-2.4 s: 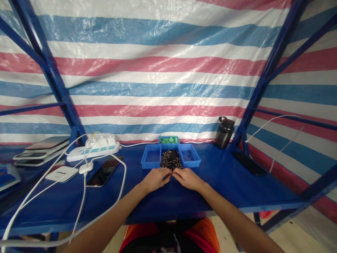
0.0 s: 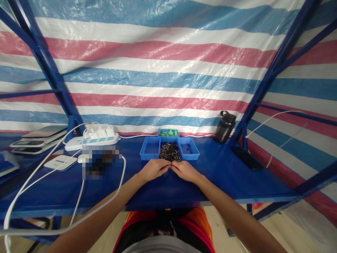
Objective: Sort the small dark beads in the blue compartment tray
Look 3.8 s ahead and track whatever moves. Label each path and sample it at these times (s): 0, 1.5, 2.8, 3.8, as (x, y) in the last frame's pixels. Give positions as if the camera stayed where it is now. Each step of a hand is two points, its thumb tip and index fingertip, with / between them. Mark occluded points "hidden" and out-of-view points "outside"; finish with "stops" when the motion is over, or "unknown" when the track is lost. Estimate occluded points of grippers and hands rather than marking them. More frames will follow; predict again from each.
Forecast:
left hand: (169, 167)/(171, 166) (169, 167)/(171, 167) (167, 166)/(166, 168) (164, 166)/(163, 166)
right hand: (172, 168)/(172, 169) (173, 168)/(174, 171) (177, 168)/(170, 166) (178, 164)/(174, 162)

